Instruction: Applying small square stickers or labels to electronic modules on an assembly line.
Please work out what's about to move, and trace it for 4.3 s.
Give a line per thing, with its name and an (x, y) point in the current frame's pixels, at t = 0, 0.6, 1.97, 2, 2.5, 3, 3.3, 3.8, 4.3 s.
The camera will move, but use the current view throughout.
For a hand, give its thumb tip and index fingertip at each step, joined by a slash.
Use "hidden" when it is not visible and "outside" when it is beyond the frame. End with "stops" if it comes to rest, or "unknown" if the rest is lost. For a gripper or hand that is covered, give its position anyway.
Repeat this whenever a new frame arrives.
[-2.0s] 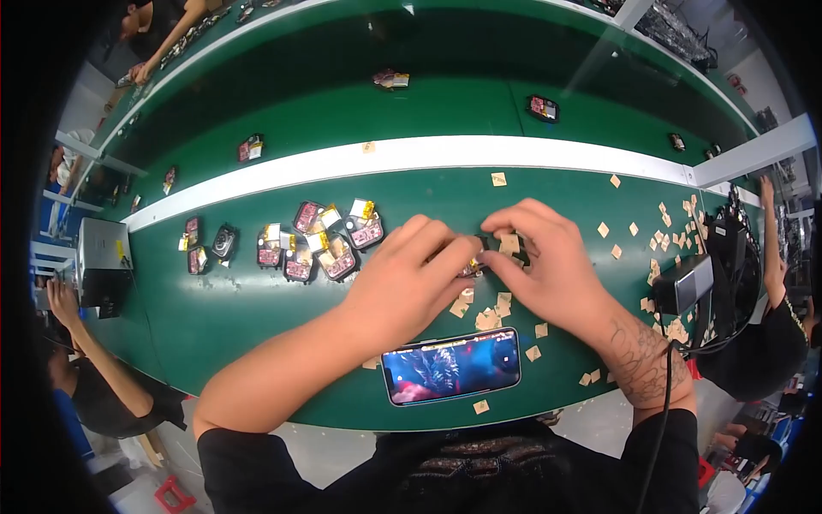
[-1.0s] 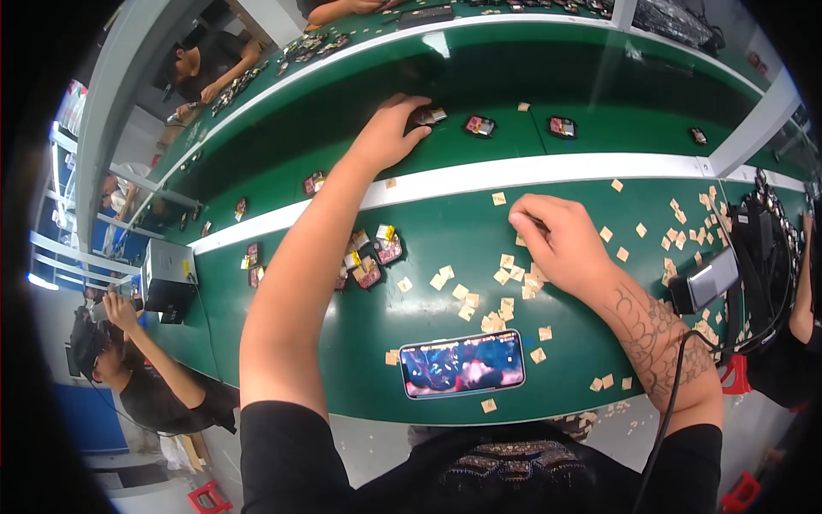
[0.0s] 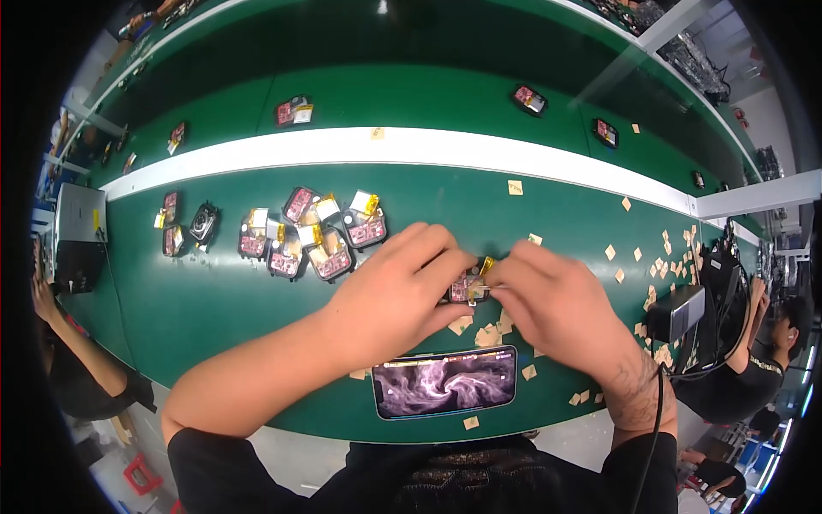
black electronic module with red board: (469, 285) (470, 289) (468, 303) (466, 304) (533, 224) (527, 103) stops
black electronic module with red board: (294, 112) (294, 112) (294, 112) (294, 112) (294, 112) (294, 112) (414, 104) (447, 127) (482, 286)
metal tweezers: hidden (516, 285) (499, 288) (500, 287) (535, 254) (567, 222) (559, 228) hidden hidden
left hand: (458, 314)/(473, 264) (450, 317)/(467, 287) (457, 315)/(467, 277) (457, 315)/(466, 276) (484, 221)/(483, 195) (413, 109)/(422, 70) (379, 120)/(409, 90) (420, 120)/(442, 99) (447, 299)/(478, 245)
right hand: (502, 301)/(499, 287) (497, 294)/(485, 275) (479, 289)/(472, 272) (479, 288)/(473, 270) (509, 252)/(524, 198) (551, 209)/(546, 206) (535, 216)/(537, 222) (538, 215)/(527, 207) (498, 290)/(479, 273)

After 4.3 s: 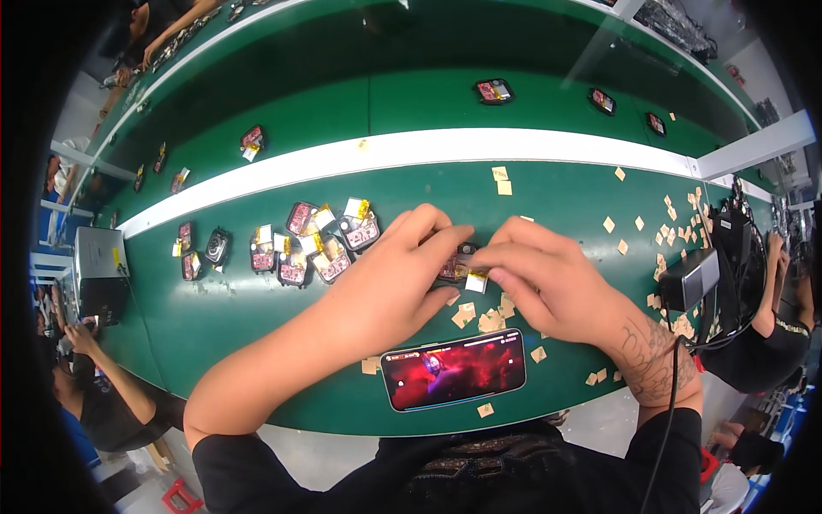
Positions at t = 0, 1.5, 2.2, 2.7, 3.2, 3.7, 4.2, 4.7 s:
black electronic module with red board: (461, 269) (455, 285) (469, 280) (464, 275) (460, 271) (463, 278) (465, 275) (485, 202)
metal tweezers: hidden hidden (509, 274) (526, 271) (504, 273) (502, 275) hidden hidden
left hand: (449, 291)/(471, 234) (448, 302)/(459, 268) (451, 307)/(465, 275) (449, 306)/(463, 285) (448, 302)/(462, 278) (451, 302)/(463, 263) (444, 299)/(454, 264) (444, 222)/(455, 202)
right hand: (495, 275)/(473, 261) (495, 311)/(480, 278) (496, 278)/(482, 254) (505, 282)/(488, 264) (490, 278)/(472, 256) (477, 280)/(473, 260) (474, 272)/(474, 260) (502, 202)/(497, 195)

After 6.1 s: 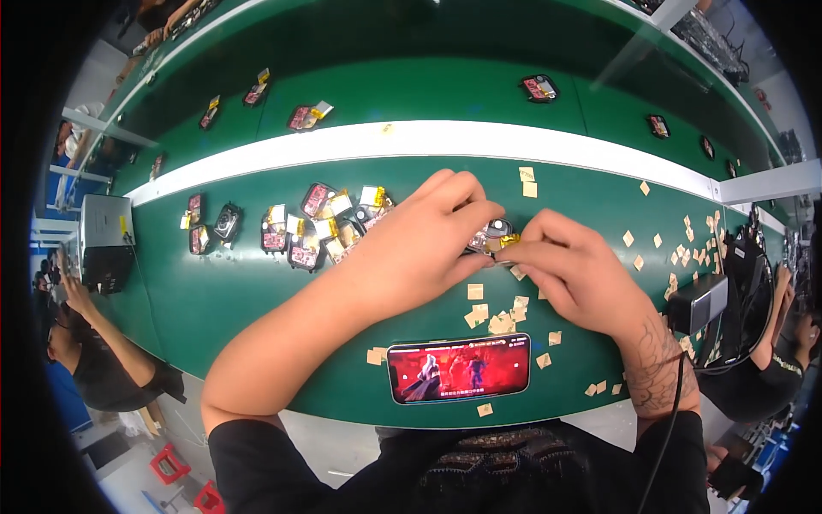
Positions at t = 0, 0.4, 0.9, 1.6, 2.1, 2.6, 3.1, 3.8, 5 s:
black electronic module with red board: (491, 238) (495, 242) (494, 246) (487, 253) (491, 268) (490, 259) (490, 259) (485, 253) (491, 264)
metal tweezers: hidden hidden hidden hidden (538, 263) (549, 267) (530, 277) (541, 263) (532, 267)
left hand: (478, 263)/(498, 214) (482, 269)/(500, 222) (483, 270)/(496, 218) (477, 280)/(500, 222) (474, 289)/(494, 252) (471, 292)/(486, 266) (475, 291)/(487, 261) (476, 289)/(487, 264) (475, 291)/(489, 254)
right hand: (528, 261)/(509, 249) (540, 267)/(524, 249) (531, 247)/(523, 236) (528, 248)/(535, 229) (516, 264)/(512, 247) (528, 270)/(516, 248) (510, 275)/(503, 250) (522, 261)/(512, 236) (507, 268)/(504, 246)

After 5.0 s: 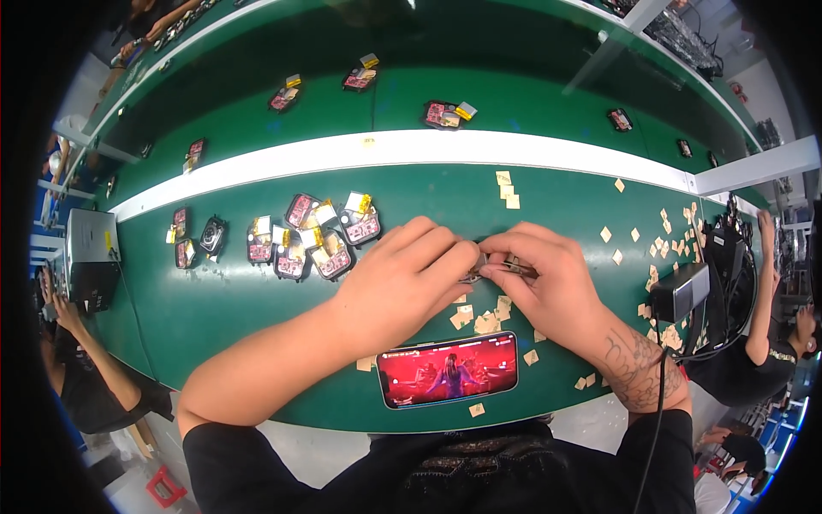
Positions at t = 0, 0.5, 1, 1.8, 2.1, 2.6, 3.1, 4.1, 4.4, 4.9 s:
black electronic module with red board: (473, 266) (474, 267) (481, 251) (481, 74) (544, 88) (648, 129) stops
black electronic module with red board: (444, 114) (444, 114) (444, 114) (444, 114) (542, 124) (497, 257) (470, 262) (476, 270) stops
metal tweezers: (512, 267) (513, 267) (514, 254) (541, 218) (549, 205) hidden hidden (530, 250) (513, 260) (513, 258)
left hand: (458, 295)/(469, 257) (460, 293)/(469, 255) (464, 291)/(474, 256) (483, 79)/(475, 59) (499, 134)/(516, 102) (474, 264)/(498, 215) (470, 291)/(492, 234) (461, 293)/(479, 269) (461, 291)/(472, 267) (465, 292)/(471, 257)
right hand: (488, 270)/(484, 249) (489, 269)/(480, 253) (490, 254)/(488, 232) (538, 190)/(532, 186) (531, 194)/(527, 194) (507, 261)/(492, 256) (513, 280)/(503, 264) (508, 260)/(498, 245) (505, 267)/(491, 249) (494, 271)/(488, 249)

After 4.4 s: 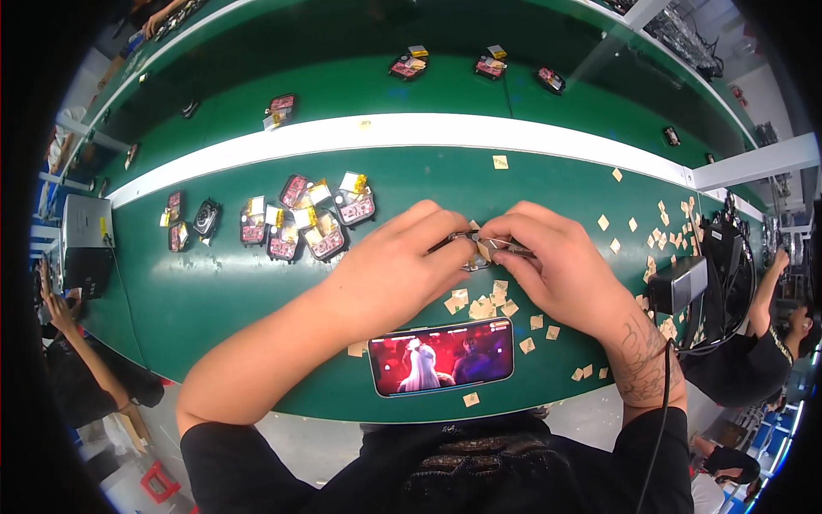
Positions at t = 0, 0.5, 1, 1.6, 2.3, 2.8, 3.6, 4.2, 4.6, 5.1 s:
black electronic module with red board: (473, 252) (470, 253) (469, 257) (493, 181) (638, 108) stops
black electronic module with red board: (491, 64) (491, 64) (491, 64) (491, 64) (524, 112) (544, 147) (452, 247) (454, 248) stops
metal tweezers: (510, 247) (510, 244) (509, 250) hidden hidden hidden hidden hidden (534, 241) (519, 240)
left hand: (457, 277)/(468, 252) (461, 279)/(467, 242) (462, 280)/(470, 244) (470, 184)/(468, 164) (570, 92)/(585, 65) (510, 170)/(553, 107) (441, 271)/(473, 201) (449, 275)/(476, 207) (449, 278)/(468, 216) (444, 279)/(460, 254)
right hand: (502, 254)/(488, 234) (491, 258)/(485, 235) (488, 247)/(487, 234) (513, 201)/(524, 171) (453, 259)/(458, 234) (523, 213)/(517, 195) (486, 286)/(499, 277) (509, 267)/(488, 247) (499, 248)/(495, 225) (496, 245)/(490, 232)

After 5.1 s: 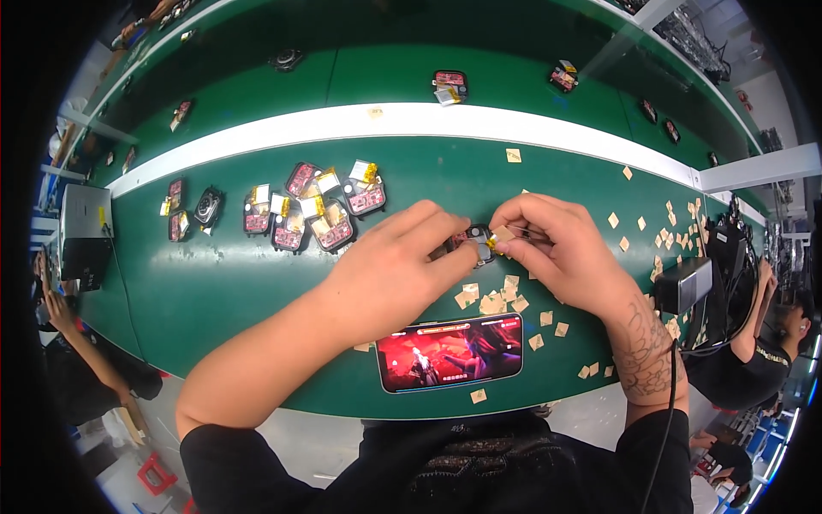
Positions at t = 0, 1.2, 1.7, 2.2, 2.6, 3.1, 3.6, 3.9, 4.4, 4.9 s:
black electronic module with red board: (471, 244) (470, 252) (474, 251) (483, 88) (492, 73) (503, 55) stops
black electronic module with red board: (564, 77) (564, 77) (564, 77) (564, 77) (564, 77) (653, 105) (494, 244) (478, 246) (474, 245) (481, 245)
metal tweezers: (529, 235) (513, 247) (522, 239) hidden hidden hidden (512, 233) (519, 230) (531, 225) (531, 230)
left hand: (451, 273)/(470, 248) (457, 279)/(471, 239) (458, 272)/(468, 231) (449, 88)/(448, 72) (490, 75)/(497, 41) (608, 105)/(622, 77) (449, 263)/(485, 183) (459, 268)/(488, 195) (461, 271)/(476, 214) (460, 273)/(469, 247)
right hand: (506, 240)/(500, 226) (484, 255)/(482, 235) (490, 241)/(486, 218) (532, 184)/(544, 147) (506, 211)/(504, 207) (503, 218)/(496, 200) (514, 236)/(507, 228) (515, 265)/(505, 246) (507, 234)/(503, 215) (509, 242)/(495, 222)

